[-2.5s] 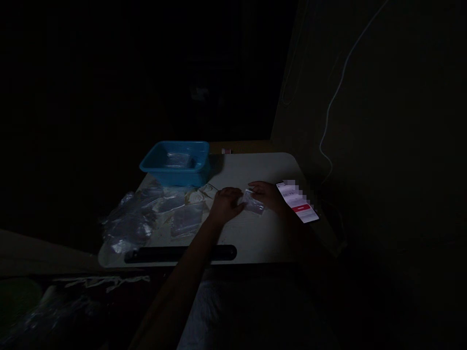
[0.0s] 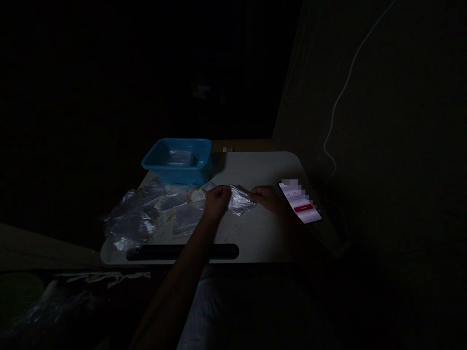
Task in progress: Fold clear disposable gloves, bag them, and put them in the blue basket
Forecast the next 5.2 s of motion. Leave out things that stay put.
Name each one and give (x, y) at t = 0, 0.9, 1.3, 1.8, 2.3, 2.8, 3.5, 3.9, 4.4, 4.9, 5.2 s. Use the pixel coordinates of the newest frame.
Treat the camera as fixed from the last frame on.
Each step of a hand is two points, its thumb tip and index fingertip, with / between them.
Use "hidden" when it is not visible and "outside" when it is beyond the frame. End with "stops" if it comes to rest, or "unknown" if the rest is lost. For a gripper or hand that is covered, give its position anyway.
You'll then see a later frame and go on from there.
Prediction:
small clear plastic bag with folded glove: (241, 199) (244, 206) (245, 208) (250, 201) (248, 205) (246, 205) (239, 196) (240, 195) (241, 194) (245, 193) (246, 192)
left hand: (230, 191)/(231, 191) (238, 197)/(239, 198) (239, 198)/(241, 201) (239, 198)/(239, 200) (239, 194)/(240, 196) (238, 196)/(238, 198) (229, 188)/(230, 189) (230, 187)/(230, 189) (231, 187)/(231, 189) (238, 192)/(238, 195) (238, 194)/(237, 195)
right hand: (249, 195)/(250, 200) (246, 196)/(244, 197) (247, 196)/(245, 198) (255, 187)/(253, 191) (248, 192)/(248, 196) (245, 197)/(245, 200) (250, 194)/(251, 197) (251, 189)/(252, 194) stops

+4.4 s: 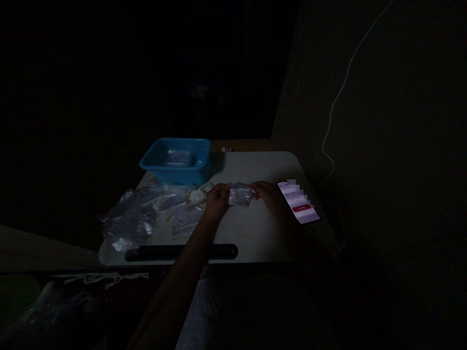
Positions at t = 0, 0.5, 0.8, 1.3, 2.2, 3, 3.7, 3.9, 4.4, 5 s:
small clear plastic bag with folded glove: (240, 194) (244, 193) (245, 192) (244, 191) (242, 187) stops
left hand: (230, 187)/(230, 189) (237, 192)/(237, 195) (236, 194)/(236, 195) (234, 193)/(234, 194) (231, 190)/(230, 191) stops

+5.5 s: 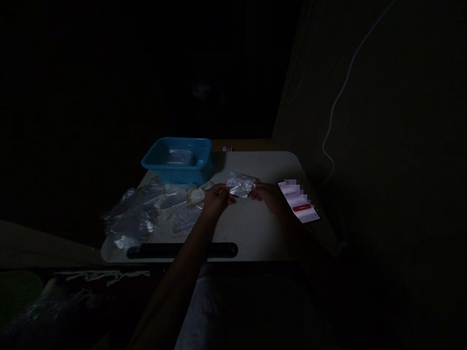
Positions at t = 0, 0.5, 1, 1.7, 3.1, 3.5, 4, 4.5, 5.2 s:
small clear plastic bag with folded glove: (241, 185) (244, 187) (241, 198) (244, 206) (238, 197) stops
left hand: (231, 188)/(230, 190) (234, 191)/(233, 193) (231, 189)/(231, 192) (238, 196)/(240, 196) (228, 189)/(228, 188) stops
right hand: (255, 188)/(253, 197) (250, 190)/(250, 194) (247, 194)/(248, 199) (245, 197)/(243, 199) (252, 191)/(249, 193) stops

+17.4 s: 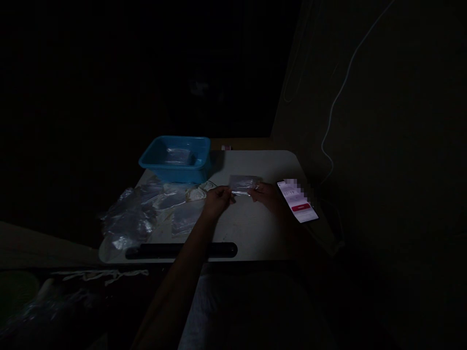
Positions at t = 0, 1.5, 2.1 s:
small clear plastic bag with folded glove: (244, 185) (243, 172) (191, 141)
left hand: (232, 189)/(233, 196) (229, 178)/(231, 174) (149, 155)/(154, 149)
right hand: (249, 191)/(252, 196) (255, 164)/(256, 168) (204, 138)/(204, 141)

